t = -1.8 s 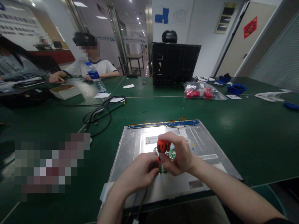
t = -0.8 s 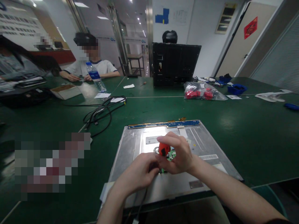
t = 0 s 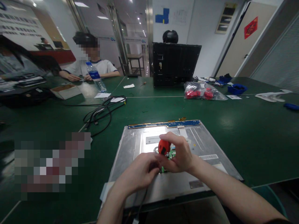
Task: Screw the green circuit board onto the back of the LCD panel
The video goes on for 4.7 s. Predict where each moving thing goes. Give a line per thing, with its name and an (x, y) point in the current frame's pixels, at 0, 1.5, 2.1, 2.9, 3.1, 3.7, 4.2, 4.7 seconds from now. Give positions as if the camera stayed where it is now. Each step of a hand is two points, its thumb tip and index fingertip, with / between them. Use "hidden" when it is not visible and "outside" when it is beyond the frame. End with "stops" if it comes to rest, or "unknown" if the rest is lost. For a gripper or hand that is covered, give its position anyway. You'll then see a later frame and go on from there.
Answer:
right hand: (158, 156)/(158, 139) (159, 154)/(157, 138) (163, 154)/(156, 139) (163, 155)/(156, 140) (162, 155)/(158, 141) (165, 156)/(155, 140) (160, 157)/(155, 141) (158, 156)/(155, 142)

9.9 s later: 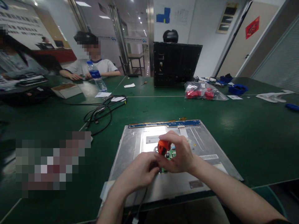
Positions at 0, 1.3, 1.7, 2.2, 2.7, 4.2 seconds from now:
right hand: (158, 154)/(158, 141) (155, 156)/(154, 140) (161, 157)/(153, 140) (157, 157)/(151, 143) (161, 153)/(159, 140) (159, 154)/(156, 140)

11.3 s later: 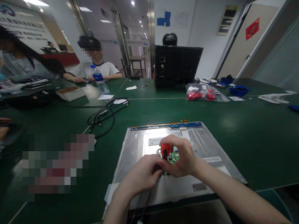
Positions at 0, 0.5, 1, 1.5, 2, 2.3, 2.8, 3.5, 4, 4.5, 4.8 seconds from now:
right hand: (161, 160)/(160, 144) (163, 156)/(158, 143) (157, 157)/(155, 143) (162, 156)/(158, 141) (160, 155)/(154, 139) (162, 157)/(155, 140) (161, 156)/(156, 142) (157, 161)/(152, 146) (163, 160)/(157, 143) (157, 159)/(155, 137) (162, 158)/(159, 143)

